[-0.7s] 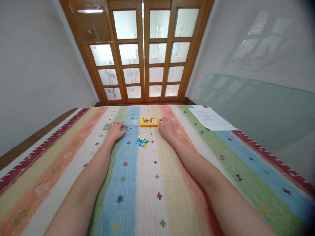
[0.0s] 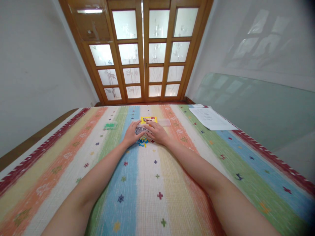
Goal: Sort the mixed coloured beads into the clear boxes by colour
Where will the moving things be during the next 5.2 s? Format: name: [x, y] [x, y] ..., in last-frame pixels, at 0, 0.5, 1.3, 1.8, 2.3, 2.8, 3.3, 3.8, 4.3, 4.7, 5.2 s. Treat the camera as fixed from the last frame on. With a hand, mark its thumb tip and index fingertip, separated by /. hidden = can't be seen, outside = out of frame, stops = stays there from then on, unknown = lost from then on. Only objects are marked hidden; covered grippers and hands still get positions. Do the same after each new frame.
clear plastic box for dark beads: [141, 130] [142, 132] [142, 131] [142, 129] [139, 125] [131, 122] [122, 123] stops
left hand: [144, 132]/[142, 121] [145, 133]/[144, 123] [136, 131]/[141, 123] [136, 129]/[139, 124] [133, 121]/[140, 121] [132, 123]/[127, 118] [123, 123]/[117, 119] [121, 127]/[122, 123] [123, 127]/[123, 122] [127, 129]/[125, 123] [113, 126]/[107, 121]

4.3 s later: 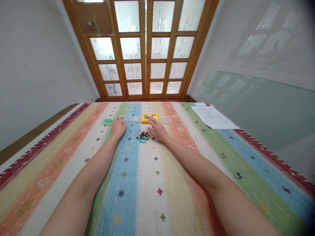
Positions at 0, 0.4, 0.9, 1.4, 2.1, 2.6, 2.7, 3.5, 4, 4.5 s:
clear plastic box for green beads: [108, 121] [108, 121] [109, 121] [120, 117] [144, 123] [141, 125] [143, 126] [145, 127] [146, 125] [148, 125]
left hand: [124, 124]/[124, 119] [128, 126]/[126, 119] [114, 122]/[108, 117] [123, 119]/[119, 114] [144, 124]/[143, 117] [143, 125]/[142, 119] [145, 126]/[143, 119] [147, 128]/[146, 117] [141, 129]/[144, 117] [140, 128]/[147, 121]

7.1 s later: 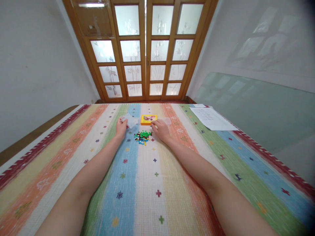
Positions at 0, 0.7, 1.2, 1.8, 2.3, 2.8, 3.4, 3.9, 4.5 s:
clear plastic box for dark beads: [125, 119] [125, 119] [125, 119] [125, 119] [121, 118] [118, 118] [114, 118] [106, 116] [106, 116]
clear plastic box for green beads: [129, 121] [118, 118] [117, 118] [116, 118] [115, 117] [112, 117] [108, 117] [100, 116] [100, 116]
clear plastic box with white label: hidden [135, 121] [135, 121] [132, 121] [125, 120] [123, 120] [120, 120] [112, 118] [112, 117]
yellow picture box: [149, 120] [149, 120] [149, 120] [146, 120] [140, 119] [137, 119] [133, 118] [125, 117] [125, 117]
flat clear plastic box: [165, 121] [165, 121] [164, 121] [160, 121] [153, 121] [151, 121] [147, 121] [139, 118] [139, 118]
left hand: [127, 120]/[125, 118] [120, 117]/[116, 117] [122, 118]/[119, 116] [120, 118]/[116, 116] [138, 122]/[139, 119] [149, 128]/[152, 124] [142, 125]/[146, 122] [134, 120]/[137, 119] [154, 141]/[153, 133]
right hand: [152, 125]/[151, 124] [164, 123]/[164, 120] [163, 123]/[163, 121] [161, 124]/[160, 120] [156, 125]/[156, 119] [157, 123]/[156, 119] stops

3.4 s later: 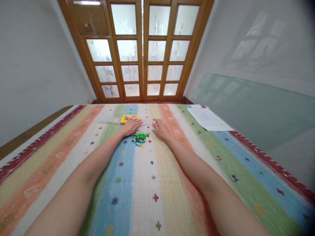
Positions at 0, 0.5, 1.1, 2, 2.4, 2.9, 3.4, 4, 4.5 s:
clear plastic box for dark beads: [109, 119] [101, 117] stops
clear plastic box for green beads: [103, 118] [95, 117] stops
clear plastic box with white label: [116, 121] [108, 119] stops
yellow picture box: [129, 119] [121, 117] stops
flat clear plastic box: [144, 121] [135, 119] stops
pile of coloured beads: [140, 138] [140, 138] [140, 138] [140, 137] [139, 136] [134, 135] [126, 133] [107, 132] [103, 132]
left hand: [139, 126]/[143, 123] [130, 120]/[134, 119] [151, 142]/[150, 134] [148, 135]/[148, 135] [146, 134]/[146, 134] [141, 134]/[141, 135] [133, 132]/[133, 133] [115, 130]/[114, 131] [130, 129]/[128, 130]

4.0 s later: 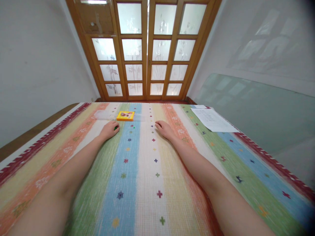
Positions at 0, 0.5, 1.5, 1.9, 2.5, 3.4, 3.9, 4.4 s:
pile of coloured beads: [112, 129] [108, 130] [109, 130] [109, 130] [108, 130] [108, 129] [106, 128] [105, 129]
left hand: [120, 128]/[119, 129] [134, 128]/[133, 128] [117, 128]/[117, 129] [117, 129]/[116, 128] [113, 131]/[111, 125] [117, 128]/[115, 129] [113, 127]/[113, 128] [131, 132]/[133, 130]

